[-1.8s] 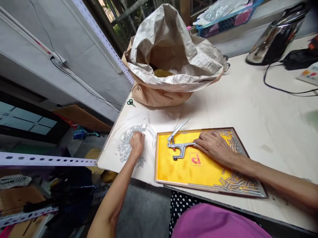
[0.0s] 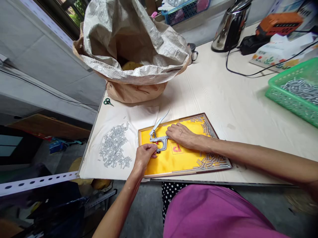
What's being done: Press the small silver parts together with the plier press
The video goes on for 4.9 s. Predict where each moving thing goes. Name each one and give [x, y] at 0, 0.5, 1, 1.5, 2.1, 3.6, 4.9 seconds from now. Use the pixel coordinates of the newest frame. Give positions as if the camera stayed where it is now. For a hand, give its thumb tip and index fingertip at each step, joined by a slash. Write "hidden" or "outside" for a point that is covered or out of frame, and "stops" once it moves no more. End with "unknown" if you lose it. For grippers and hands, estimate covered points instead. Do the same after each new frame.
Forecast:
silver plier press: [163, 139] [163, 139] [164, 138] [163, 138] [170, 138] [177, 141] [168, 142]
left hand: [160, 145]/[157, 148] [163, 146]/[157, 150] [162, 146]/[157, 150] [161, 146]/[155, 137] [168, 139]/[168, 126] [125, 142]/[128, 142] [163, 148]/[160, 150]
right hand: [171, 136]/[170, 140] [170, 137]/[169, 139] [168, 139]/[157, 122] [167, 134]/[158, 126] [176, 131]/[171, 127] [193, 141]/[195, 146] [184, 140]/[182, 142]

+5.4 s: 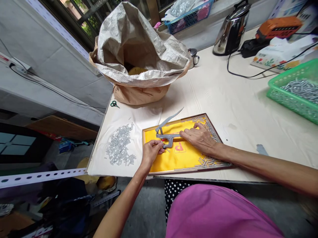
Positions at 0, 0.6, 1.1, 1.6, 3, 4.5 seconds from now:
silver plier press: [170, 137] [170, 136] [170, 134] [171, 135] [177, 134] [173, 137]
left hand: [165, 142]/[163, 144] [166, 142]/[164, 144] [169, 141]/[164, 144] [169, 141]/[164, 144] [176, 135]/[176, 124] [126, 149]/[125, 152]
right hand: [186, 135]/[183, 136] [186, 134]/[180, 134] [186, 132]/[183, 134] [183, 133]/[183, 133] [183, 131]/[179, 127] [186, 140]/[187, 142]

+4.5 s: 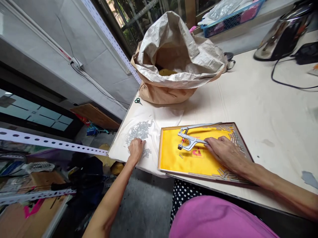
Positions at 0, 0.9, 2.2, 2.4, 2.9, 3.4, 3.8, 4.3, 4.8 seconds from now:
silver plier press: [192, 139] [183, 139] [183, 137] [184, 136] [189, 139] [186, 142] stops
small silver part: hidden hidden [175, 143] [178, 141] [175, 144] [178, 148] [179, 148] [179, 149] [180, 151]
left hand: [143, 141]/[142, 144] [142, 143]/[143, 144] [177, 142]/[173, 143] [180, 141]/[175, 142] [177, 144]/[174, 145] [180, 147]/[178, 149] [182, 148]/[177, 151] [184, 150]/[177, 152] [183, 151]/[177, 156]
right hand: [206, 145]/[207, 147] [196, 139]/[197, 144] [196, 139]/[193, 140] [199, 139]/[196, 141] [206, 141]/[201, 141] [200, 142]/[198, 144] [200, 141]/[198, 144] [199, 141]/[197, 143] [188, 123]/[187, 125]

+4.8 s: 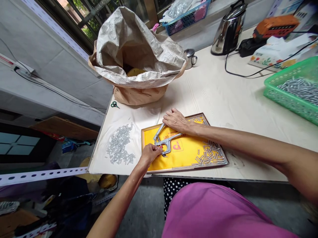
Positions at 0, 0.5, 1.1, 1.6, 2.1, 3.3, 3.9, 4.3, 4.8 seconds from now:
silver plier press: [167, 140] [168, 141] [170, 141] [170, 142] [170, 142] [177, 149] [197, 126] [203, 128] [175, 140]
left hand: [165, 149]/[161, 155] [165, 150]/[160, 157] [166, 150]/[162, 157] [165, 149]/[158, 157] [165, 148]/[160, 156] [171, 137]/[171, 134] [163, 134]/[162, 133] [143, 141]/[145, 138] [129, 140]/[128, 141]
right hand: [166, 121]/[166, 123] [166, 122]/[167, 122] [175, 143]/[166, 126] [175, 142]/[174, 130] [177, 142]/[177, 127] [185, 140]/[182, 140] [213, 128]/[209, 127] [219, 133]/[215, 131] [187, 140]/[187, 140]

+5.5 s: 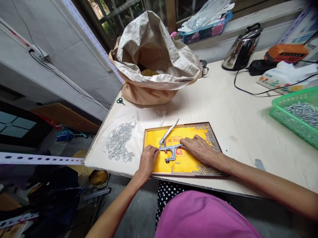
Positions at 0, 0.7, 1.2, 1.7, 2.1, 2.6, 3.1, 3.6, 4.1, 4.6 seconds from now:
silver plier press: [172, 148] [171, 149] [171, 149] [172, 149] [172, 148] [172, 148] [178, 145] [176, 152] [181, 155] [186, 152]
small silver part: [159, 150] [163, 157] [166, 157] [166, 156] [166, 157] [166, 157] hidden hidden hidden hidden
left hand: [158, 151]/[160, 153] [164, 155]/[162, 157] [168, 156]/[165, 159] [169, 157]/[165, 159] [168, 157]/[165, 159] [165, 156]/[164, 162] [177, 149]/[177, 138] [182, 151]/[180, 141] [171, 133]/[171, 132] [129, 139]/[131, 140]
right hand: [184, 145]/[185, 148] [186, 147]/[180, 146] [186, 148]/[179, 147] [181, 149]/[179, 145] [179, 151]/[171, 129] [178, 149]/[178, 134] [183, 143]/[181, 140] [182, 153]/[180, 139] [196, 152]/[195, 155] [201, 153]/[200, 154]

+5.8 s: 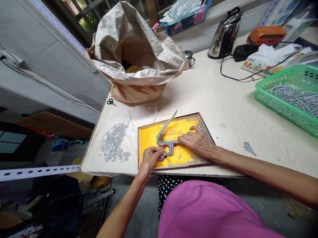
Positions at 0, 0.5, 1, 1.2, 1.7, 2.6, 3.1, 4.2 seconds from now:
left hand: [167, 148]/[163, 151] [166, 151]/[163, 154] [167, 151]/[163, 155] [166, 151]/[163, 155] [168, 150]/[163, 156] [166, 150]/[162, 156] [174, 144]/[171, 128] [165, 123]/[166, 123]
right hand: [182, 139]/[182, 141] [183, 140]/[181, 142] [183, 141]/[180, 142] [182, 141]/[182, 142] [176, 143]/[168, 126] [176, 142]/[175, 129] [176, 140]/[173, 133] [184, 141]/[183, 143]

